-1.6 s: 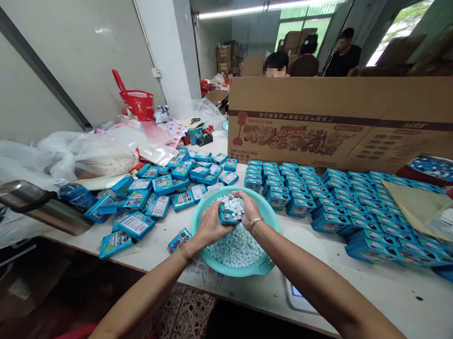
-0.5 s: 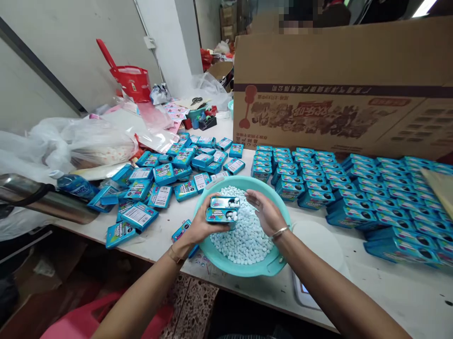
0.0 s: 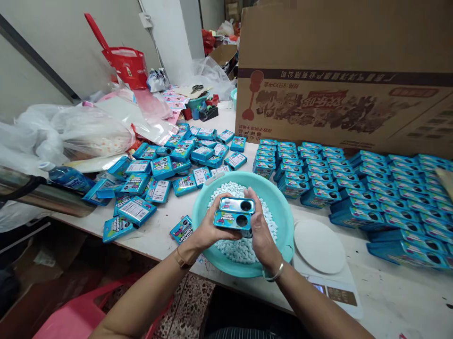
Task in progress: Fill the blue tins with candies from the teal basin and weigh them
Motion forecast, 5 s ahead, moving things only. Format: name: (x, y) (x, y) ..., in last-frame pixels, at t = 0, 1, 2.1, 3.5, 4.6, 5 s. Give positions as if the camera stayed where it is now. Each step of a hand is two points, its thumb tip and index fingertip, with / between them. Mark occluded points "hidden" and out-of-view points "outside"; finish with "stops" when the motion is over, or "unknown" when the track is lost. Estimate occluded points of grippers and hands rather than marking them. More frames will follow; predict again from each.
blue candy tin: (236, 205) (228, 213) (235, 207) (332, 237) (331, 241) (331, 241)
blue candy tin: (233, 221) (221, 227) (230, 223) (321, 266) (277, 295) (277, 286)
handful of white candies: hidden (264, 214) (281, 202) (409, 263) (385, 225) (377, 226)
left hand: (241, 238)/(231, 196) (226, 245)/(228, 204) (240, 238)/(232, 201) (335, 278)/(315, 235) (289, 302)/(279, 274) (291, 294)/(278, 270)
right hand: (262, 210)/(250, 188) (256, 199)/(257, 200) (278, 189)/(284, 195) (408, 249)/(415, 259) (397, 205)/(390, 215) (392, 208)/(382, 216)

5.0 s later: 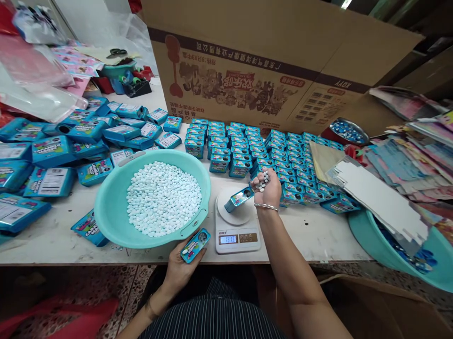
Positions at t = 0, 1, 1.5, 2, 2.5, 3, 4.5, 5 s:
handful of white candies: (263, 180) (265, 179) (270, 181) (261, 183) (253, 188) hidden (242, 176) (254, 172)
left hand: (205, 249)/(200, 234) (184, 243)/(191, 239) (205, 238)/(200, 228) (201, 238)/(200, 226) (204, 236)/(202, 224) (203, 258)/(191, 242) (204, 246)/(202, 241) (207, 244)/(205, 234)
right hand: (269, 165)/(265, 172) (267, 170)/(268, 176) (271, 171)/(272, 177) (267, 173)/(264, 175) (267, 174)/(264, 175) (287, 170)/(284, 175) (243, 159)/(245, 167) (254, 154)/(256, 158)

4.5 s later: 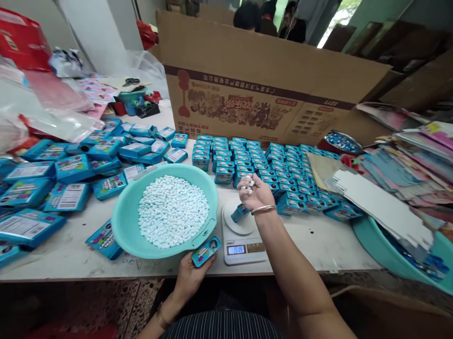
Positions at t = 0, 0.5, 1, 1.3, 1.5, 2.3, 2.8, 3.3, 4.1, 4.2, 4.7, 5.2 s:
blue candy tin: (240, 213) (240, 213) (240, 213) (240, 213) (240, 213) (240, 213) (240, 213) (248, 207) (248, 201) (242, 188) (165, 193) (171, 186)
handful of white candies: (248, 186) (259, 182) (277, 183) (269, 188) (266, 190) (273, 186) (282, 189) (289, 194) hidden hidden hidden hidden
left hand: (214, 256)/(212, 252) (217, 254)/(214, 245) (217, 254)/(212, 244) (216, 254)/(213, 245) (216, 254)/(214, 245) (211, 257)/(204, 245) (179, 293)/(178, 274) (250, 218)/(247, 189) (245, 205)/(248, 190) (239, 195)/(244, 178) (160, 199)/(171, 190) (163, 193)/(175, 180)
right hand: (247, 170)/(250, 178) (257, 166)/(259, 170) (276, 169)/(279, 173) (271, 173)/(269, 181) (269, 175)/(268, 183) (273, 177)/(274, 183) (280, 175)/(282, 186) (288, 181)/(289, 191) (298, 188)/(299, 198) (296, 188)/(298, 197) (273, 184)/(276, 190) (282, 189)/(287, 195)

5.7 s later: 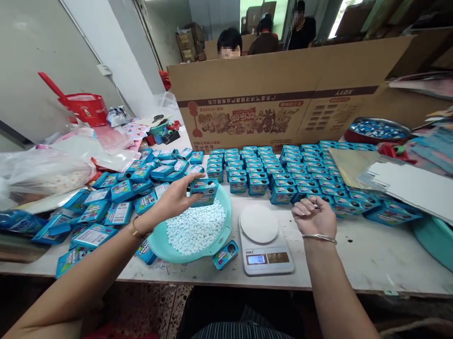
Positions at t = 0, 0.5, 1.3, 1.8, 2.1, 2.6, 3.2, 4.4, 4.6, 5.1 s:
blue candy tin: (203, 190) (263, 211) stops
handful of white candies: hidden hidden (295, 195) (286, 195) (278, 196) hidden hidden hidden hidden hidden
left hand: (201, 194)/(205, 175) (259, 215)/(269, 197) (229, 278)/(234, 257) (240, 264)/(244, 242) (237, 262)/(240, 241) (232, 258)/(238, 236) (240, 233)/(244, 217) (199, 184)/(192, 163) (205, 180)/(194, 157) (263, 222)/(260, 191)
right hand: (310, 196)/(316, 202) (314, 200)/(317, 205) (293, 181)/(295, 189) (288, 177)/(288, 189) (281, 182)/(283, 191) (292, 181)/(294, 190) (332, 206)/(333, 214) (254, 190)/(252, 198) (237, 200)/(238, 189) (318, 207)/(317, 211)

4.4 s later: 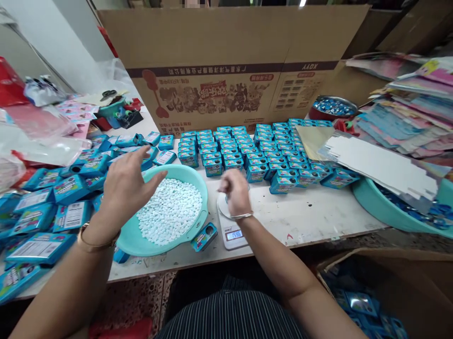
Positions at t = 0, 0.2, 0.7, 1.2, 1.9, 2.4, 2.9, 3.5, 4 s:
blue candy tin: (239, 192) (239, 192) (237, 192) (249, 190) (260, 180) stops
blue candy tin: (204, 236) (204, 236) (204, 236) (204, 236) (204, 236) (209, 236) (203, 262) (236, 206) (234, 199)
handful of white candies: hidden hidden hidden hidden hidden hidden (173, 200) (250, 152) (286, 185)
left hand: (165, 171)/(153, 147) (170, 165)/(153, 140) (239, 201)/(235, 173) (246, 193)/(248, 187) (210, 229)/(211, 206) (212, 247)/(205, 238) (210, 267)/(206, 255) (236, 210)/(234, 201) (232, 223)/(215, 202)
right hand: (227, 172)/(225, 180) (209, 185)/(211, 173) (286, 181)/(285, 185) (295, 185)/(293, 188) (288, 191)/(287, 193) (171, 226)/(169, 211) (167, 187)/(169, 194) (246, 141)/(248, 143) (285, 175)/(290, 178)

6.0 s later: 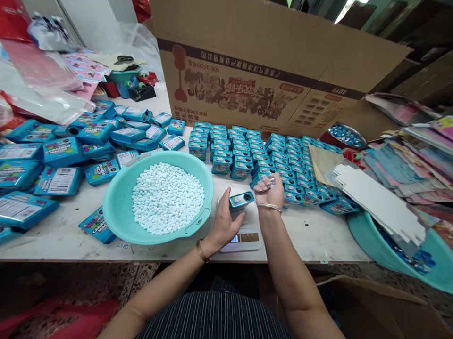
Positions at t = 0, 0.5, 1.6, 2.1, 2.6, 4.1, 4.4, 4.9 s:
handful of white candies: (270, 182) (278, 188) (261, 188) (287, 190) (298, 217) (285, 192) (284, 194) (281, 189)
left hand: (242, 212)/(231, 188) (237, 211)/(224, 188) (239, 209)/(227, 187) (240, 211)/(230, 187) (235, 200)/(244, 197) (247, 189)/(253, 188) (254, 192)/(255, 194) (243, 203)/(244, 196)
right hand: (278, 166)/(272, 179) (288, 172)/(280, 183) (272, 171)/(266, 183) (289, 180)/(290, 187) (303, 204)/(300, 213) (291, 175)/(286, 187) (286, 181)/(286, 189) (283, 180)/(284, 181)

